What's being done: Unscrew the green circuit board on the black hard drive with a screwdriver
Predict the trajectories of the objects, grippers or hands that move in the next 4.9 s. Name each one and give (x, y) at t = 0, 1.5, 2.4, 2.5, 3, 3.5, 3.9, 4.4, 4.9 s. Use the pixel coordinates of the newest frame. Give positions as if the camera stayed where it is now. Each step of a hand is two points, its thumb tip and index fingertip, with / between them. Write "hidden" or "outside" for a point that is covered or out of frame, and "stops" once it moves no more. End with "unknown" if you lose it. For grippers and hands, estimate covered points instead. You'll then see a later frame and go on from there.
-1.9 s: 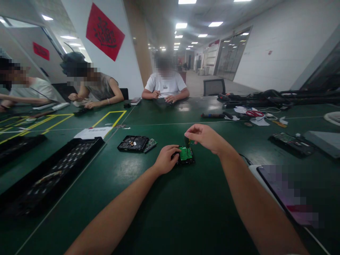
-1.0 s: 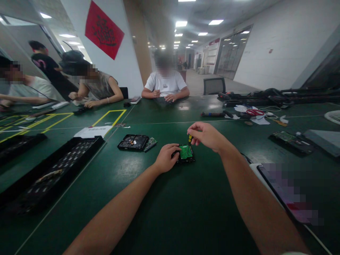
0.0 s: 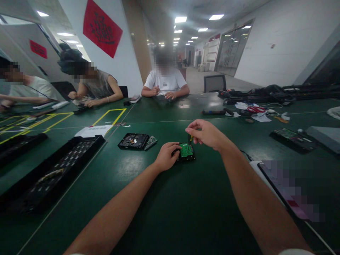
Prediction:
left hand: (178, 151)/(182, 148) (179, 152)/(183, 148) (178, 151)/(183, 148) (178, 151)/(183, 148) (178, 151)/(183, 148) (178, 152)/(183, 148) (179, 151)/(183, 148) (179, 151)/(183, 148) (185, 158)/(184, 148)

